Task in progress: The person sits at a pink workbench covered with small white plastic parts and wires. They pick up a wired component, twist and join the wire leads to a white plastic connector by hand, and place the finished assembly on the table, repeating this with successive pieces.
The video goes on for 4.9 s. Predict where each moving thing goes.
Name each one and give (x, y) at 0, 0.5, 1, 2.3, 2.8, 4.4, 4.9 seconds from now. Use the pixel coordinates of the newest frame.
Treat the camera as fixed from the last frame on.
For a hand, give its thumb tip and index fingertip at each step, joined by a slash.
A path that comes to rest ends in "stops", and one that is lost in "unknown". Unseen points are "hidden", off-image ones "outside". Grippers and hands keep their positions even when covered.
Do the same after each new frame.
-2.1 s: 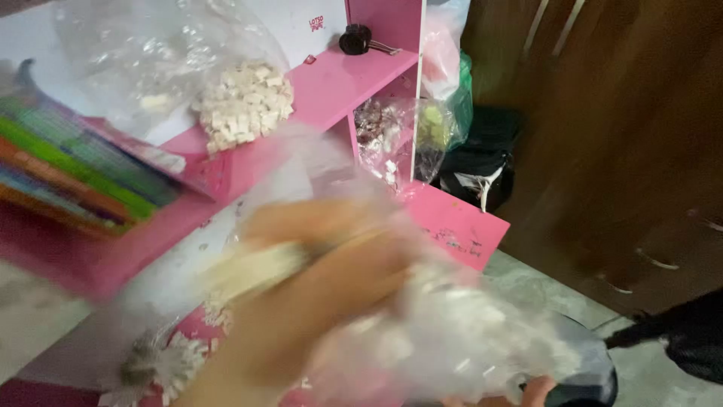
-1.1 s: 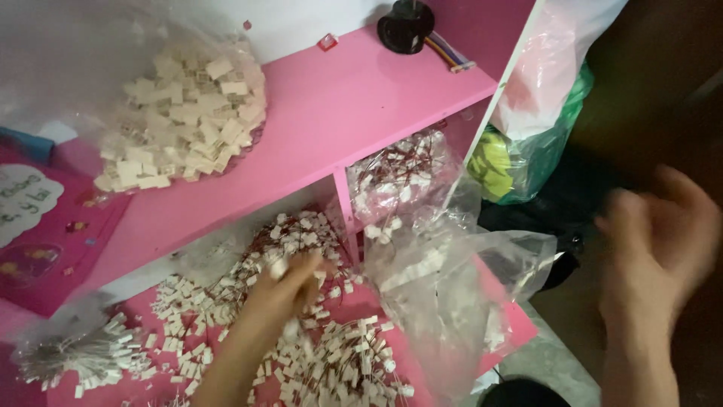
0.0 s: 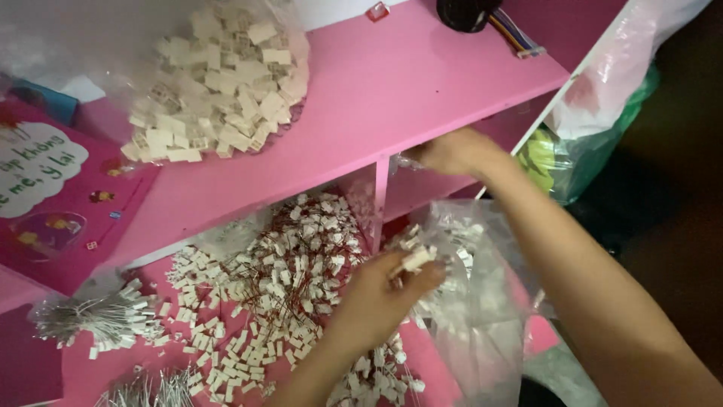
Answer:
large clear plastic bag of wired connectors: (469, 292) (509, 293) (496, 303) (494, 265) stops
small clear bag of red-wired white parts: (407, 162) (462, 151) stops
bunch of finished wired white connectors: (378, 373) (378, 373) (378, 373) (396, 356) (401, 356) (418, 339) (582, 308)
white rectangular plastic connector: (417, 259) (475, 281) hidden hidden hidden hidden hidden
left hand: (430, 267)/(424, 277) (466, 297)/(460, 256) (471, 262)/(475, 259) (406, 381)/(370, 324) (416, 368)/(379, 325) outside/(378, 354) (527, 347)/(540, 258)
right hand: (407, 153)/(404, 134) (577, 283)/(585, 268) (612, 301)/(602, 253) (403, 357)/(408, 350) (416, 345)/(415, 351) outside (554, 308)/(540, 292)

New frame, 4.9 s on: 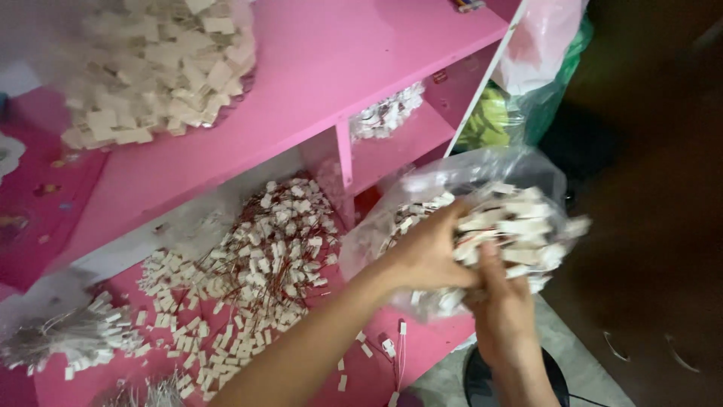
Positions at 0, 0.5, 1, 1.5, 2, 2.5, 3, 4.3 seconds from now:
large clear plastic bag of wired connectors: (441, 220) (441, 220) (432, 256) (466, 254) (422, 265) (473, 241) (468, 242) (456, 252)
bunch of finished wired white connectors: (508, 235) (386, 222) (387, 221) (379, 224) (380, 234) (416, 242) (445, 241) (445, 241)
left hand: (477, 285)/(476, 205) (395, 229)/(378, 205) (403, 222)/(345, 214) (398, 229)/(340, 217) (396, 227)/(355, 219) (438, 227)/(431, 220) (357, 370)/(363, 355) (434, 250)/(421, 205)
right hand: (493, 245)/(484, 237) (385, 217)/(394, 212) (489, 291)/(493, 281) (449, 273)/(446, 256) (467, 252)/(481, 242) (528, 198)/(501, 197) (595, 231)/(555, 224) (553, 269)/(546, 246)

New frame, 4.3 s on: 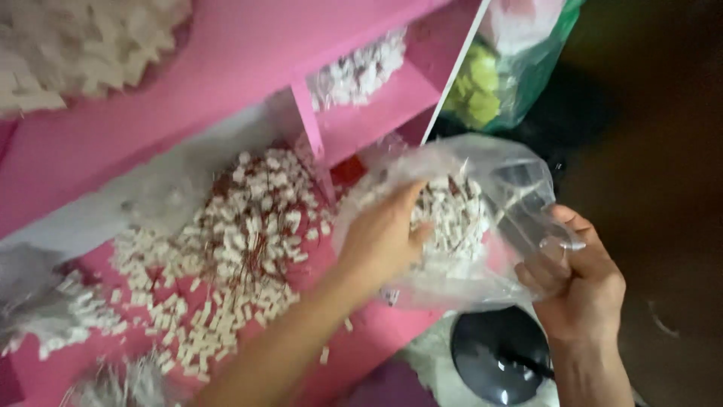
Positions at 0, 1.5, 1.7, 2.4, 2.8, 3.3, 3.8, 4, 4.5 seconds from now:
large clear plastic bag of wired connectors: (458, 226) (434, 249) (434, 233) (427, 232) (442, 230) (429, 226) (439, 204) stops
bunch of finished wired white connectors: (450, 215) (425, 245) (437, 214) (423, 231) (436, 231) (426, 225) (425, 197) stops
small white component with red leads: (345, 306) (345, 306) (345, 306) (345, 306) (345, 306) (345, 306) (345, 306) (345, 306) (314, 323)
left hand: (433, 225)/(422, 176) (377, 178)/(392, 198) (330, 179)/(332, 189) (349, 203)/(367, 212) (341, 187)/(384, 207) (363, 179)/(386, 188) (347, 250)/(347, 248) (368, 362)/(368, 345) (314, 333)/(309, 315)
right hand: (561, 248)/(555, 223) (505, 195)/(495, 195) (531, 191)/(537, 186) (457, 304)/(436, 309) (489, 277)/(509, 266) (496, 237)/(501, 223) (518, 239)/(522, 221) (379, 303)/(378, 287) (342, 312)/(336, 308)

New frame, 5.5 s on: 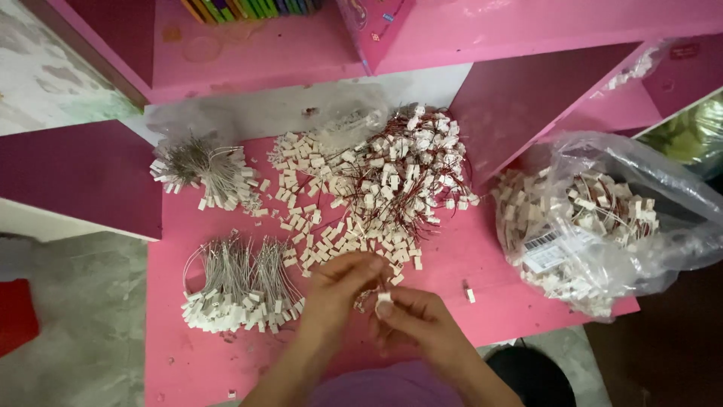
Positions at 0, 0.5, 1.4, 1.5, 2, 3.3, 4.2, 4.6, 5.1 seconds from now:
small white component with red leads: (384, 301) (347, 359) (312, 335) (314, 338) (335, 344) (331, 348) (343, 346) (336, 336) (339, 330)
white rectangular plastic connector: (470, 295) (467, 294) (462, 293) (459, 292) (428, 283) (393, 274) (392, 272) (385, 271) (387, 265)
left hand: (376, 262)/(384, 263) (389, 298)/(395, 300) (349, 293)/(357, 294) (349, 294)/(357, 297) (370, 309)/(373, 314) (363, 298)/(368, 307) (373, 289)/(385, 298) (366, 283)/(380, 286) (370, 281)/(379, 285)
right hand: (384, 305)/(371, 314) (407, 280)/(395, 285) (452, 273)/(450, 266) (460, 281)/(467, 273) (437, 282)/(429, 274) (408, 271)/(398, 261) (404, 269)/(390, 262) (397, 267)/(384, 261) (396, 262)/(384, 251)

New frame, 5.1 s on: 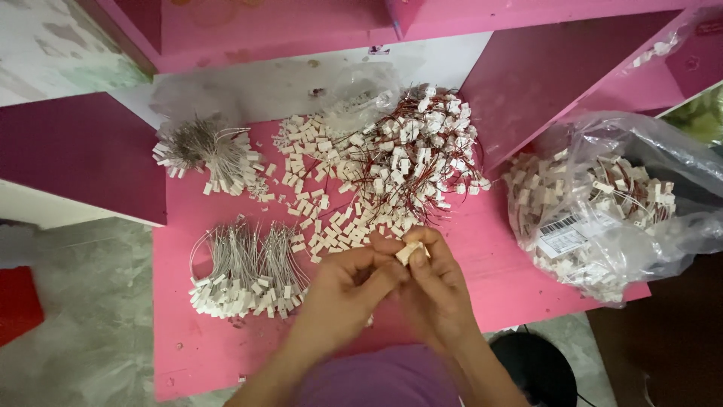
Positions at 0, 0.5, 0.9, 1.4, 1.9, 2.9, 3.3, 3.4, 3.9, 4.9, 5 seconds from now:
small white component with red leads: (369, 320) (394, 297) (408, 285) (396, 317) (368, 305) (365, 337) (342, 328) (337, 322) hidden hidden hidden
white rectangular plastic connector: (410, 253) (392, 265) (446, 261) (422, 282) (389, 271) (387, 280) (381, 279) (384, 280) (384, 267) stops
left hand: (393, 270)/(401, 274) (385, 275)/(382, 279) (366, 286)/(364, 283) (367, 270)/(360, 271) (367, 254)/(368, 257) (370, 263)/(378, 255) (368, 270)/(373, 258) (371, 272)/(376, 259) (372, 280)/(374, 259) (365, 281)/(369, 260) (366, 282)/(368, 261)
right hand: (420, 250)/(407, 239) (402, 258)/(391, 259) (449, 250)/(444, 256) (417, 263)/(414, 277) (386, 260)/(380, 269) (384, 262)/(380, 277) (382, 262)/(381, 280) (383, 262)/(383, 280) (396, 253)/(390, 257) (392, 258)/(388, 264) (389, 257)/(386, 265)

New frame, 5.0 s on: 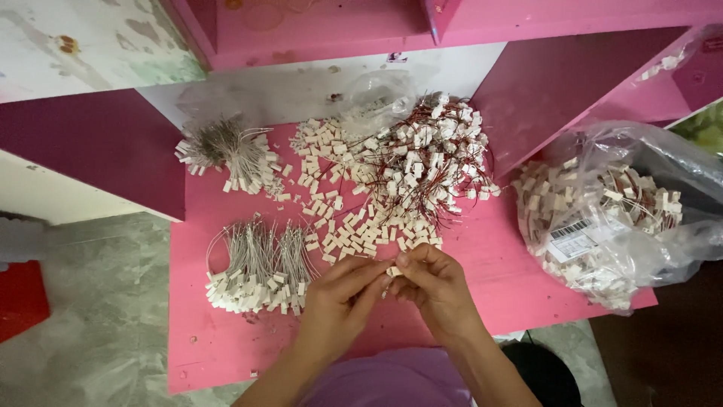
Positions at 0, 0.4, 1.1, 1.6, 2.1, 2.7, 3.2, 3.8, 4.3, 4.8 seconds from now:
small white component with red leads: hidden (350, 297) (404, 343) (380, 338) (413, 343) (420, 349) (442, 318) (434, 314) (389, 327) (387, 330)
white rectangular plastic connector: (394, 271) (391, 276) (382, 293) (347, 299) (384, 299) (391, 317) (427, 277) (419, 283) (413, 270) (410, 265)
white two-wire lead with plug: hidden hidden hidden (326, 285) (346, 265) (346, 254) (368, 304) (354, 321) (330, 327) (326, 357)
left hand: (383, 281)/(385, 261) (336, 274)/(340, 268) (283, 252)/(281, 250) (293, 272)/(292, 262) (342, 270)/(356, 265) (340, 238)/(350, 237) (382, 269)/(391, 270) (384, 273)/(395, 281) (376, 274)/(383, 284) (385, 297)/(385, 311)
right hand: (403, 259)/(400, 266) (404, 261)/(400, 271) (371, 265)/(370, 281) (332, 284)/(329, 293) (361, 276)/(351, 291) (363, 294)/(355, 309) (407, 242)/(392, 245) (399, 248)/(391, 250) (408, 241)/(395, 258) (414, 233)/(409, 255)

